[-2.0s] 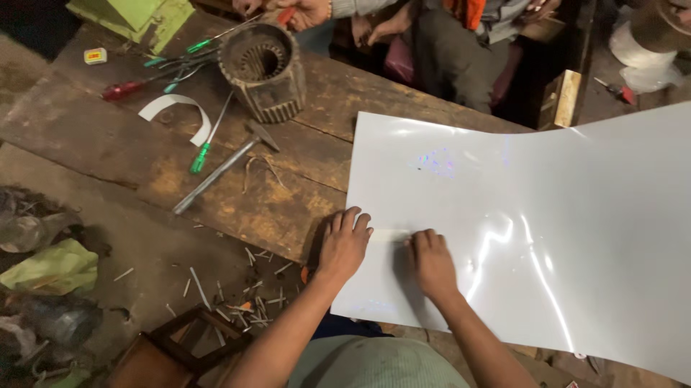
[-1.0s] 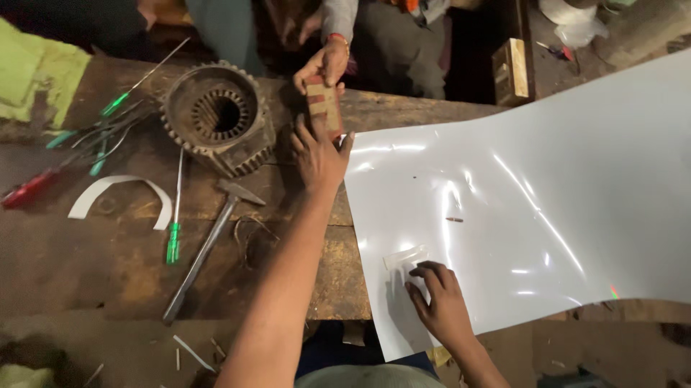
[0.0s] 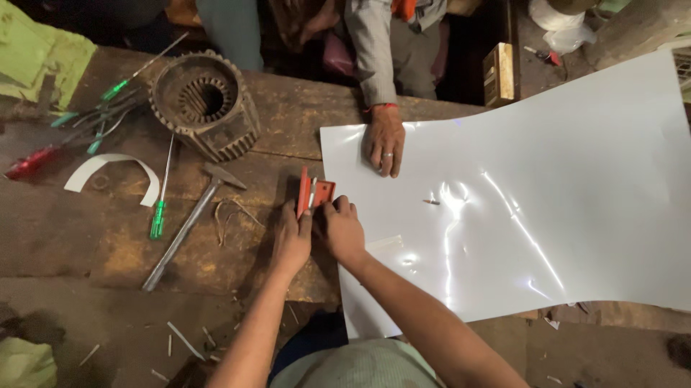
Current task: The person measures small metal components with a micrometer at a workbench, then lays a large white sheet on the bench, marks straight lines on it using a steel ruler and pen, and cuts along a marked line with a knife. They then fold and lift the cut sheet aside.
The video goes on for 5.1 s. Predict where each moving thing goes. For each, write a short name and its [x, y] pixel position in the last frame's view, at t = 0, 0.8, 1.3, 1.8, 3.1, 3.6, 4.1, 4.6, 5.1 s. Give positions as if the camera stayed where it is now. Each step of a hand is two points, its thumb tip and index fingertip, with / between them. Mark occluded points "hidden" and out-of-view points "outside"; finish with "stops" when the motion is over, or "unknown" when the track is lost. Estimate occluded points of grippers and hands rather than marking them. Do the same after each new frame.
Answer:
metal micrometer: [313, 192] [427, 264] [411, 283] [391, 306] [329, 268] [330, 280] [339, 273] [332, 282] [337, 281]
bent copper wire piece: [219, 213] [220, 214] [221, 214] [231, 203] [285, 239] [297, 255] [302, 267] [283, 248] [278, 241]
left hand: [308, 212]/[295, 199] [334, 222]/[316, 182] [225, 224]/[218, 219] [230, 214]/[218, 217] [289, 242]/[290, 231] [300, 254]/[300, 250] [304, 263]/[305, 263] [283, 242]/[288, 246] [281, 248]/[281, 235]
right hand: [319, 219]/[323, 206] [437, 286]/[430, 266] [473, 380]/[442, 353] [380, 321]/[383, 319] [304, 280]/[309, 277] [307, 289]/[309, 287] [313, 283]/[314, 283] [304, 292]/[306, 290] [308, 292]/[311, 294]

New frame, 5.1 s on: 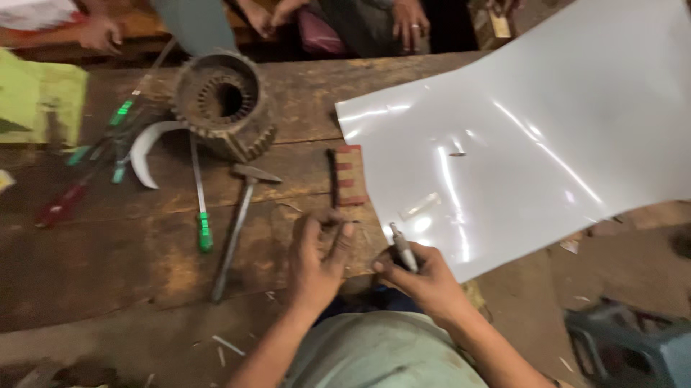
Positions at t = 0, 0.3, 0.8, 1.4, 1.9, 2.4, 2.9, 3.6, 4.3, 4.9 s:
metal micrometer: [403, 250] [400, 250] [404, 257] [393, 255] [392, 240] [394, 240] stops
bent copper wire piece: [351, 223] [362, 230] [328, 208] [367, 213] [365, 226] [365, 227] [367, 227] [371, 229] [370, 226] [365, 230]
left hand: [356, 229]/[346, 218] [376, 247]/[369, 245] [339, 225]/[339, 233] [345, 236]/[346, 240] [359, 241]/[362, 243] [358, 235]/[362, 242] [360, 236]/[365, 244] [363, 239]/[367, 248] [371, 245]/[369, 244] [368, 243]/[366, 240]
right hand: [380, 266]/[380, 268] [381, 267]/[380, 265] [384, 273]/[380, 271] [373, 269]/[371, 268] [422, 224]/[405, 210] [436, 219]/[418, 195] [442, 222]/[425, 198] [444, 223]/[427, 202] stops

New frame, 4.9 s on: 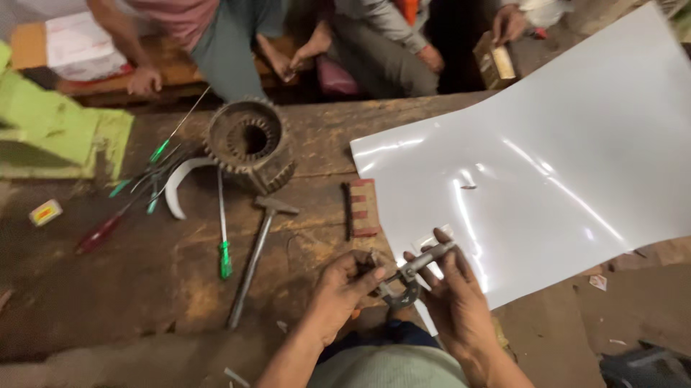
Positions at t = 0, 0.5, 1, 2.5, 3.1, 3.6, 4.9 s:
metal micrometer: [409, 273] [412, 262] [437, 253] [455, 270] [429, 269] [413, 273] [400, 272]
bent copper wire piece: [378, 259] [385, 247] [408, 239] [424, 263] [397, 258] [383, 259] [362, 259]
left hand: [381, 271]/[379, 269] [380, 264]/[385, 265] [409, 254]/[408, 253] [425, 284]/[421, 276] [408, 291]/[406, 287] [384, 282]/[378, 286] [369, 276]/[365, 269]
right hand: [452, 255]/[435, 235] [454, 249]/[438, 227] [475, 233]/[455, 215] [494, 247]/[467, 225] [473, 247]/[443, 228] [446, 252]/[429, 232] [437, 255]/[424, 238]

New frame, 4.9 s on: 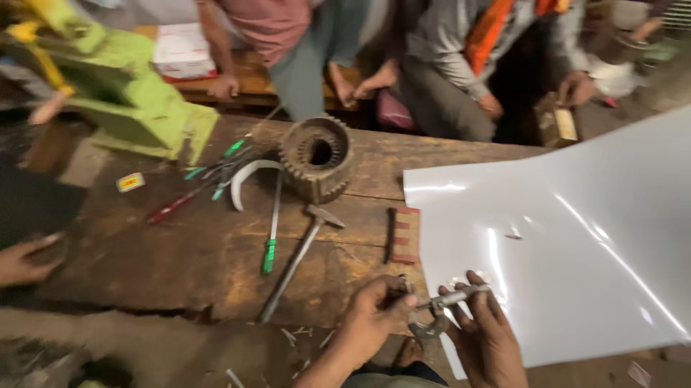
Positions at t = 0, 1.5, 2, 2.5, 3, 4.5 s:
metal micrometer: [439, 305] [446, 317] [443, 311] [442, 312] [447, 319] [461, 340]
bent copper wire piece: [407, 283] [425, 292] [407, 293] [202, 226] hidden [195, 190]
bent copper wire piece: [343, 250] [343, 250] [343, 250] [343, 250] [343, 250] [413, 301]
left hand: [411, 301]/[408, 294] [433, 336]/[419, 297] [413, 310]/[404, 301] [214, 233]/[209, 225] [319, 261]/[314, 255] [417, 305]/[411, 315]
right hand: [482, 295]/[468, 277] [491, 310]/[478, 299] [472, 298]/[460, 280] [470, 298]/[459, 283] [476, 305]/[462, 290] [435, 330]/[433, 330]

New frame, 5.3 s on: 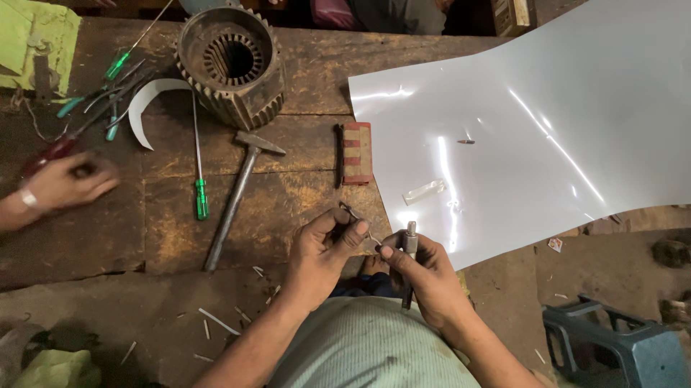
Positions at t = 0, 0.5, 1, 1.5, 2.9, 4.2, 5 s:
bent copper wire piece: [360, 224] [377, 229] [354, 219] [357, 220] [373, 223] [373, 231] [366, 231]
left hand: [363, 226]/[357, 236] [381, 238]/[374, 241] [361, 224]/[355, 234] [369, 239]/[359, 242] [381, 248]/[370, 241] [387, 253]/[368, 260] [381, 253]/[373, 258]
right hand: [384, 251]/[383, 252] [395, 249]/[397, 250] [391, 260]/[390, 256] [391, 259]/[397, 263] [451, 228]/[430, 204] [466, 223]/[443, 193] [457, 227]/[438, 197]

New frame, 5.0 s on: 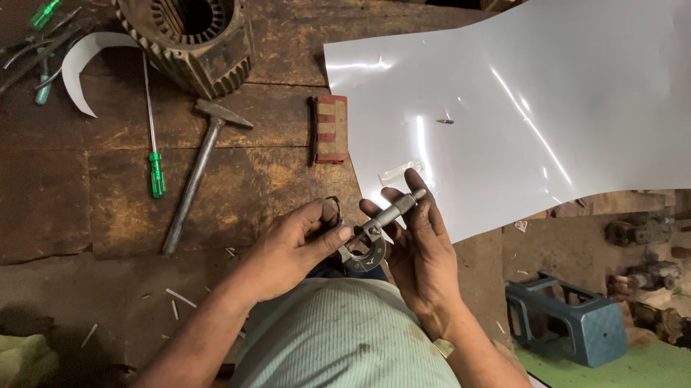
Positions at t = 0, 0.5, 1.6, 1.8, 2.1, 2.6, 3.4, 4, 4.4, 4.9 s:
metal micrometer: [374, 228] [374, 228] [371, 230] [370, 229] [378, 226] [377, 231] [375, 215] [381, 218] stops
left hand: [350, 231]/[342, 236] [347, 232]/[335, 235] [347, 232]/[335, 236] [344, 231]/[336, 228] [342, 218]/[332, 224] [346, 220]/[340, 228] [343, 211]/[339, 222] [345, 212]/[342, 225] [350, 213]/[347, 224] [348, 216]/[350, 223]
right hand: [428, 204]/[411, 174] [423, 204]/[411, 174] [417, 207]/[405, 181] [414, 206]/[403, 177] [407, 206]/[393, 183] [351, 233]/[352, 199] [417, 195]/[404, 167] [432, 199]/[420, 167] [445, 200]/[421, 171] [432, 203]/[419, 176]

